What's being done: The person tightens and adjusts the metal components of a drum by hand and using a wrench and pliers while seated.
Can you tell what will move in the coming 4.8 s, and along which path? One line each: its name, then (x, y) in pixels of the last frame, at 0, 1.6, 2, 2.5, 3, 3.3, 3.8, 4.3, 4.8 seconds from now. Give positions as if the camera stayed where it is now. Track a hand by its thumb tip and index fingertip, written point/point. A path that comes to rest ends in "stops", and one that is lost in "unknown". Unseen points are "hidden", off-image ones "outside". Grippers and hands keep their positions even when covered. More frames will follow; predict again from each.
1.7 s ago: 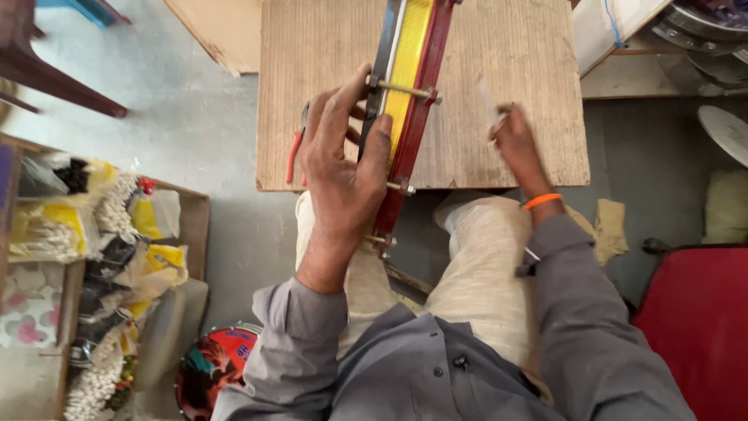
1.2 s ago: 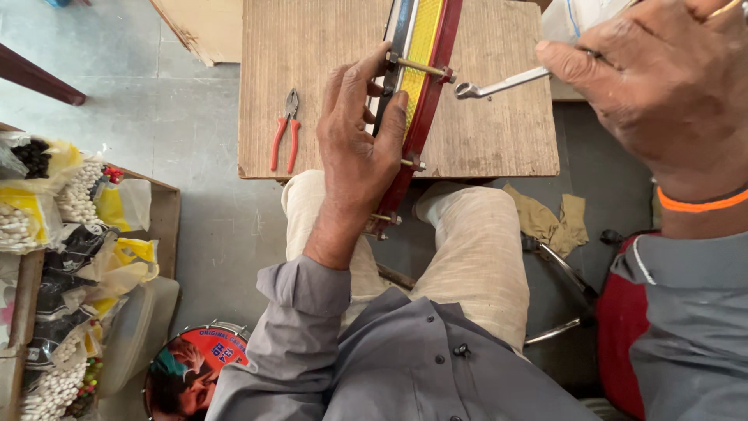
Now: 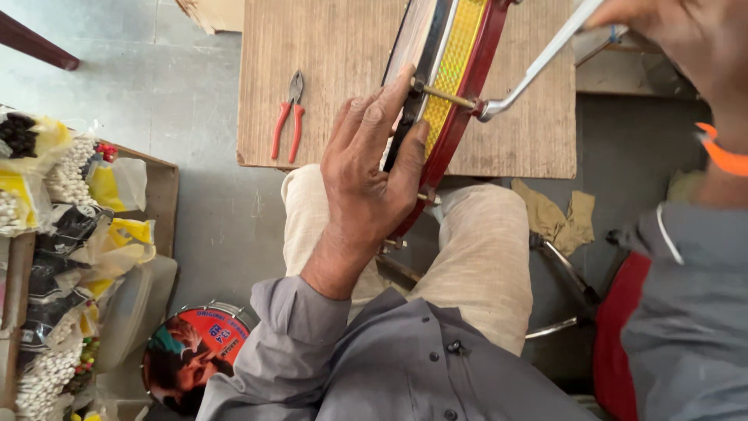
red and yellow drum with printed head: (442, 88) (429, 93) (428, 89) (419, 92) (410, 84) (416, 86) (442, 103) (442, 98) (435, 106)
silver ring wrench: (559, 42) (534, 30) (472, 138) (508, 207) (540, 10) (475, 106) (500, 130) (519, 119) (493, 137)
red-handled pliers: (290, 113) (290, 113) (290, 113) (290, 113) (290, 113) (290, 113) (290, 113) (285, 109) (270, 135)
left hand: (418, 127)/(403, 78) (430, 146)/(416, 92) (420, 129)/(400, 77) (417, 120)/(395, 67) (407, 125)/(381, 71) (402, 122)/(375, 68) (341, 128)/(339, 93) (294, 147)/(273, 110) (280, 165)/(286, 159)
right hand: (596, 49)/(580, 22) outside (442, 179)/(425, 184) (527, 286)/(532, 284) outside (435, 111)/(430, 97) (474, 174)/(473, 158) (475, 174)/(462, 158) (473, 176)/(457, 163)

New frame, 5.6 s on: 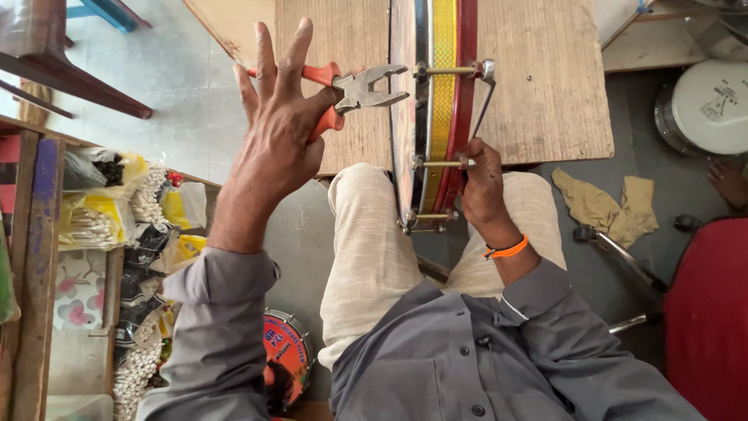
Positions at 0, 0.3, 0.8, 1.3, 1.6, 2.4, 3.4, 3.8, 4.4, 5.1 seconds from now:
red and yellow drum with printed head: (435, 99) (434, 104) (431, 106) (431, 103) (432, 101) (428, 82) (425, 87) (426, 77) (413, 82) (424, 85)
silver ring wrench: (479, 120) (478, 122) (476, 125) (472, 126) (484, 126) hidden (592, 75) (501, 19) (475, 117) (480, 102)
red-handled pliers: (339, 90) (349, 84) (351, 81) (351, 77) (353, 75) (349, 72) (348, 86) (353, 78) (335, 63) (281, 168)
left hand: (304, 133)/(341, 106) (310, 120)/(348, 96) (323, 99)/(315, 94) (339, 92)/(328, 61) (333, 87)/(324, 60) (333, 96)/(321, 62) (343, 105)/(327, 77) (348, 105)/(330, 73) (328, 88)/(316, 57) (296, 182)/(295, 159)
right hand: (473, 149)/(458, 160) (473, 151)/(456, 164) (473, 152)/(459, 170) (469, 153)/(455, 172) (461, 179)/(467, 149) unknown

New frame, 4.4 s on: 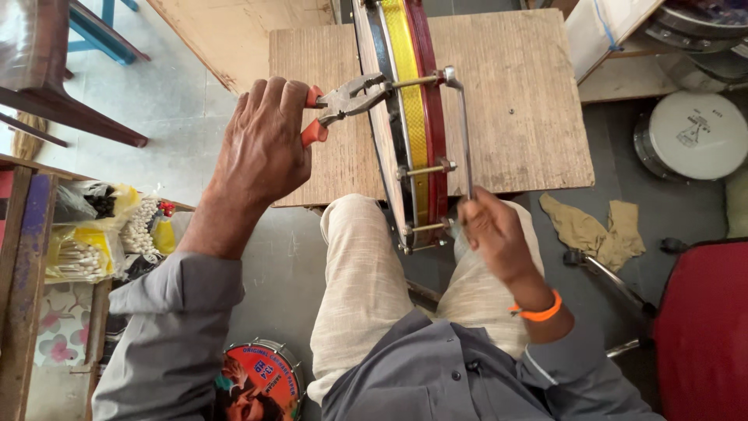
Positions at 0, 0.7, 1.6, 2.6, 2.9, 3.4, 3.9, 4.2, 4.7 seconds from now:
red and yellow drum with printed head: (404, 117) (414, 119) (417, 124) (420, 128) (422, 131) (413, 127) (419, 135) stops
silver ring wrench: (466, 146) (469, 135) (470, 145) (471, 151) (471, 151) (536, 163) (576, 107) (530, 101) (515, 93)
red-handled pliers: (327, 108) (278, 195) (322, 130) (350, 111) (351, 114) (343, 110) (346, 135) (340, 139) (349, 156)
left hand: (322, 123)/(311, 95) (294, 209)/(293, 186) (299, 177)/(325, 140) (321, 129)/(323, 118) (311, 146)/(308, 92) (300, 140)/(300, 95) (301, 146)/(307, 104) (315, 148)/(305, 106) (287, 155)/(310, 114)
right hand: (470, 207)/(459, 217) (441, 186)/(438, 179) (437, 199)/(433, 182) (444, 207)/(438, 184) (441, 206)/(441, 193) (538, 195)/(506, 191) (580, 104)/(565, 102) (541, 94)/(543, 76) (518, 117)/(513, 69)

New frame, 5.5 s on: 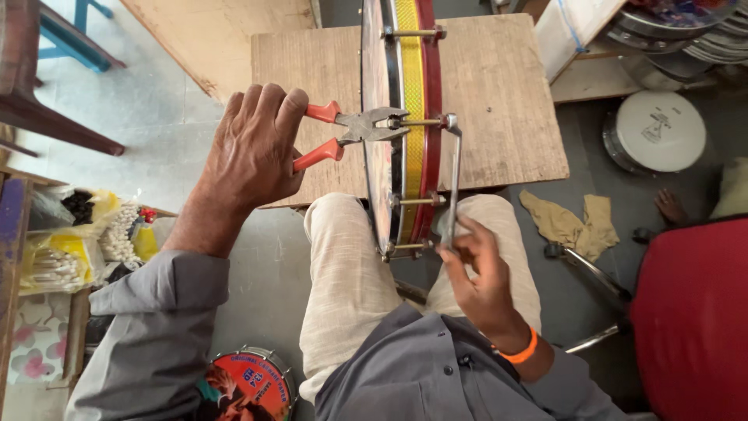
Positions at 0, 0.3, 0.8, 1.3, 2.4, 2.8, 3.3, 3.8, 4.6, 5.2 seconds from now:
silver ring wrench: (453, 185) (514, 195) (471, 150) (508, 223) (573, 163) (509, 159) (496, 117) (490, 125) (471, 127) (502, 142)
red-handled pliers: (342, 129) (345, 138) (347, 153) (338, 132) (337, 147) (336, 150) (333, 157) (337, 155) (334, 159) (354, 142)
left hand: (304, 138)/(296, 104) (315, 147)/(306, 108) (290, 152)/(308, 115) (328, 149)/(299, 104) (288, 155)/(299, 116) (289, 156)/(300, 118) (284, 162)/(293, 120) (284, 155)/(298, 119) (311, 151)/(300, 115) (339, 155)/(313, 109)
right hand: (447, 259)/(458, 227) (574, 261)/(563, 254) (450, 63)/(443, 64) (517, 241)/(499, 263) (539, 194)/(528, 168) (513, 154)/(516, 148) (514, 101)/(496, 91) (516, 114)/(508, 86) (479, 120)/(466, 99) (490, 169)/(465, 162)

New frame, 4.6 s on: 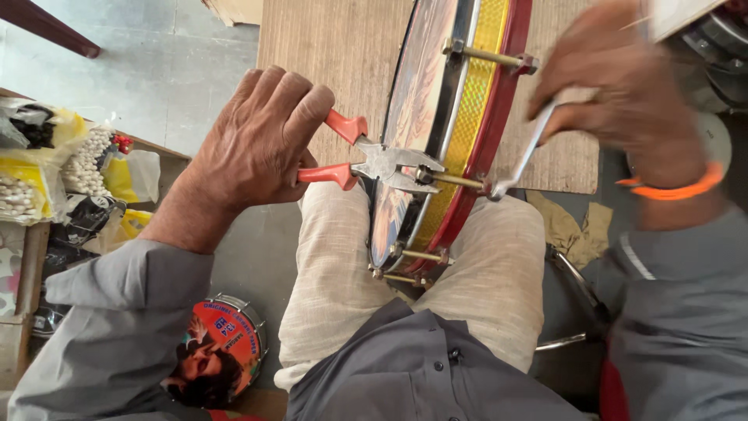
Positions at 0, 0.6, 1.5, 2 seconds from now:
red and yellow drum with printed head: (444, 138) (464, 138) (448, 146) (430, 139)
silver ring wrench: (529, 146) (561, 172) (516, 241) (495, 235)
red-handled pliers: (360, 158) (391, 148) (284, 105) hidden
left hand: (331, 142)/(328, 98) (369, 160)/(348, 98) (282, 111)/(277, 101) (323, 99)/(320, 59)
right hand: (542, 141)/(533, 110) (539, 201)/(508, 182) (467, 256)/(460, 238) (448, 244)/(444, 231)

